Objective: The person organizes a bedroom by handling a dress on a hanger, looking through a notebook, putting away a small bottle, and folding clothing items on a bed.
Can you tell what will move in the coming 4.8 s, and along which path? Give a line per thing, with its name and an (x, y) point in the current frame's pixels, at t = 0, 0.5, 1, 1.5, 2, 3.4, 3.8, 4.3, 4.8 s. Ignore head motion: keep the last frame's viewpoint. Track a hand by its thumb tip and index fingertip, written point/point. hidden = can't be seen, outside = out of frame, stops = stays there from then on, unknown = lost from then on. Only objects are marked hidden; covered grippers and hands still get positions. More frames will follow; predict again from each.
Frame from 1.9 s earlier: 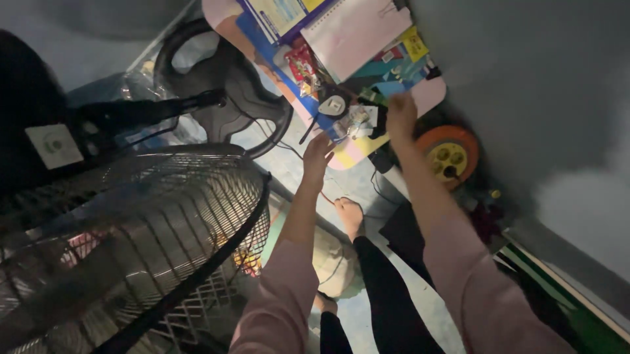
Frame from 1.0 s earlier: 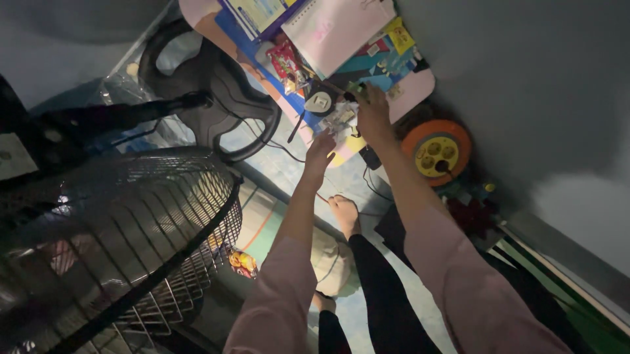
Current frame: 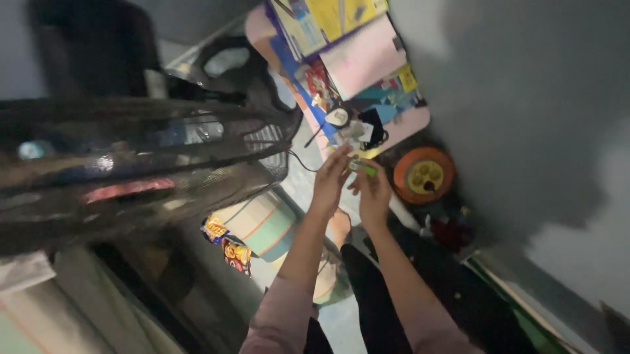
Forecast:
small green bottle: (362, 167) (309, 281) outside outside outside outside outside outside outside
left hand: (342, 158)/(346, 147) (266, 323)/(301, 299) outside outside outside outside outside outside outside
right hand: (360, 171)/(360, 160) (344, 281)/(329, 255) outside outside outside outside outside outside outside

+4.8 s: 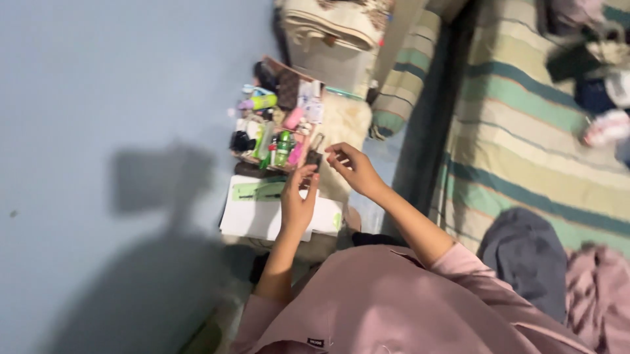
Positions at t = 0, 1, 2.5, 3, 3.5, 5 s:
small dark handbag with cream handles: (586, 57) (586, 57) (586, 57) (594, 61) (609, 101) (571, 295)
left hand: (317, 177)/(313, 169) (528, 185)/(534, 175) outside (608, 62)/(606, 55) outside outside
right hand: (331, 160)/(329, 151) (563, 192)/(569, 181) (628, 91)/(628, 88) (621, 76)/(617, 78) outside (593, 343)/(594, 350)

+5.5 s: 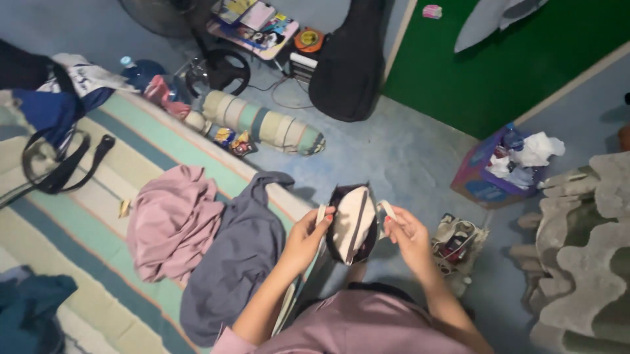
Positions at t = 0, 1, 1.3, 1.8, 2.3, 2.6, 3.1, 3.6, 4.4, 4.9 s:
small dark handbag with cream handles: (352, 223) (363, 45) (342, 13) outside outside outside (275, 6) (272, 11) stops
left hand: (327, 219)/(333, 211) (359, 39)/(361, 48) outside/(329, 4) outside outside outside outside outside outside (203, 39)/(215, 44)
right hand: (389, 220)/(385, 206) (380, 50)/(371, 52) outside/(347, 1) outside outside outside (281, 2)/(281, 4) (282, 2)/(280, 8) outside outside/(196, 9)

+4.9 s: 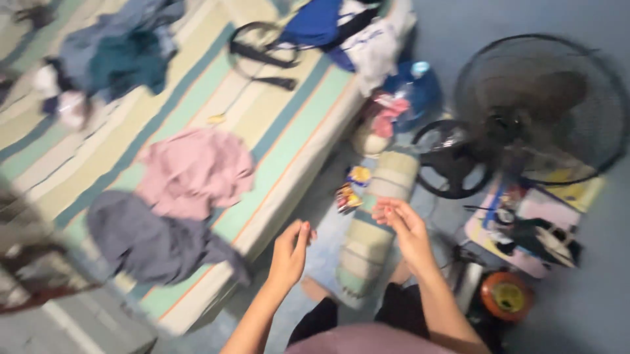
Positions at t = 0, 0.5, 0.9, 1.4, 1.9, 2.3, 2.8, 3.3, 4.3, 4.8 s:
left hand: (306, 226)/(312, 237) (186, 297)/(194, 286) (172, 292)/(178, 284) (118, 206)/(127, 199) (26, 340)/(40, 323) outside outside outside outside outside/(8, 127)
right hand: (388, 211)/(379, 203) (255, 274)/(246, 269) (244, 243)/(237, 243) (179, 161)/(176, 166) (81, 247)/(84, 250) outside outside outside (37, 133)/(41, 134) (66, 123)/(69, 119)

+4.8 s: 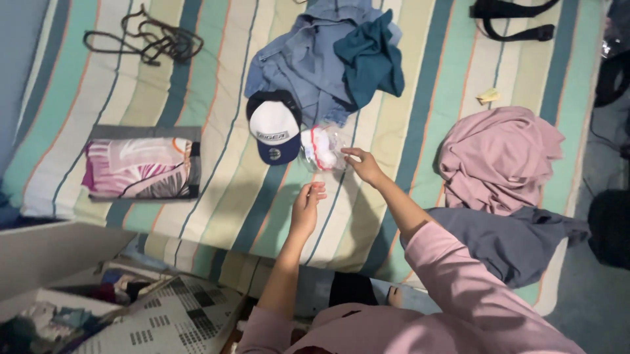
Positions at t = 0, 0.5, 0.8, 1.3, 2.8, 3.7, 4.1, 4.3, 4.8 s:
plastic packet with white and red cloth: (324, 148) (430, 210) (535, 269) outside outside outside outside outside outside
left hand: (315, 188)/(322, 187) (426, 209)/(435, 162) (559, 262)/(554, 248) outside outside outside outside outside outside
right hand: (346, 159)/(341, 154) (490, 211)/(479, 209) outside outside outside outside outside outside outside

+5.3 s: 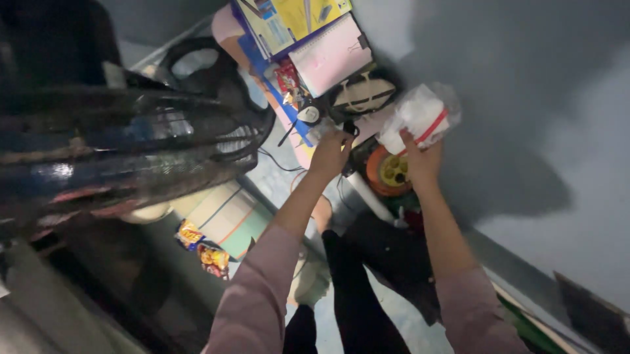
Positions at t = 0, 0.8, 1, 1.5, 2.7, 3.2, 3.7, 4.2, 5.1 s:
small dark handbag with cream handles: (363, 94) (367, 89) (378, 87) (376, 97) (362, 89) stops
plastic packet with white and red cloth: (418, 120) (376, 104) (368, 91) (371, 81) (365, 91) stops
striped bolster pillow: (251, 236) (251, 236) (251, 236) (251, 236) (251, 236) (246, 225) (247, 235) (198, 311) outside
left hand: (351, 142)/(349, 138) (352, 78)/(351, 69) (354, 85)/(356, 71) (350, 90)/(352, 82) (231, 264)/(231, 263) (251, 244)/(229, 246) (233, 258)/(232, 260) (181, 352)/(189, 324) outside
right hand: (403, 131)/(417, 120) (383, 101)/(380, 92) (364, 100)/(362, 95) (353, 103)/(359, 89) (250, 231)/(261, 210) (237, 238)/(243, 217) (240, 252)/(244, 244) outside/(198, 332) outside

